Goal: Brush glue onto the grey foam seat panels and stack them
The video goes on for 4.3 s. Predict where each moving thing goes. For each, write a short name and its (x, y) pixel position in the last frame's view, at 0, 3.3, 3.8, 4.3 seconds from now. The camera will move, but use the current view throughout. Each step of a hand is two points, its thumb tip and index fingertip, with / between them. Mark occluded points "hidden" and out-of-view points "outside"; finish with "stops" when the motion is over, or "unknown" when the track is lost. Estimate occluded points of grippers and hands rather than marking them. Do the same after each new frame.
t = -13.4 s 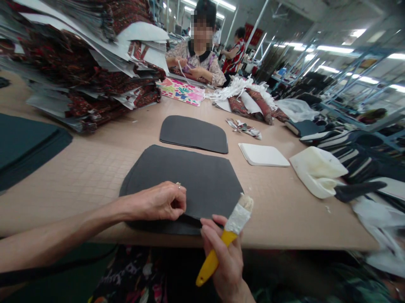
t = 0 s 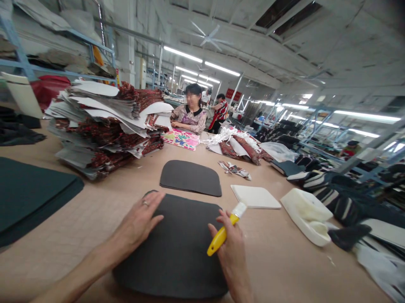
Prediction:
yellow-handled glue brush: (228, 228) hidden (216, 209) (215, 225)
stack of grey foam panels: (176, 244) (225, 219) stops

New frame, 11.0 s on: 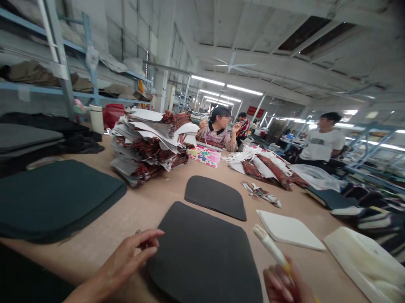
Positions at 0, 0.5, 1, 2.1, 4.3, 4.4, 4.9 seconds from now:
yellow-handled glue brush: (256, 215) (244, 188) (204, 176) (199, 170) (258, 200) (259, 204) (224, 169)
left hand: (158, 245)/(165, 237) (192, 229)/(199, 221) (207, 211)/(211, 207) unknown

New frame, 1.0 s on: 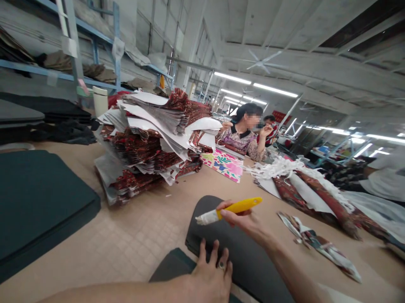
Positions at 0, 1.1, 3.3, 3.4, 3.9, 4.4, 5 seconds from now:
yellow-handled glue brush: (229, 210) (217, 191) (341, 286) outside (259, 195) (282, 213) (330, 258)
right hand: (221, 211)/(218, 211) (213, 192)/(211, 193) (326, 272)/(333, 291) (335, 281)/(342, 302) (253, 193)/(251, 195) (274, 211)/(274, 214) (319, 255)/(317, 257)

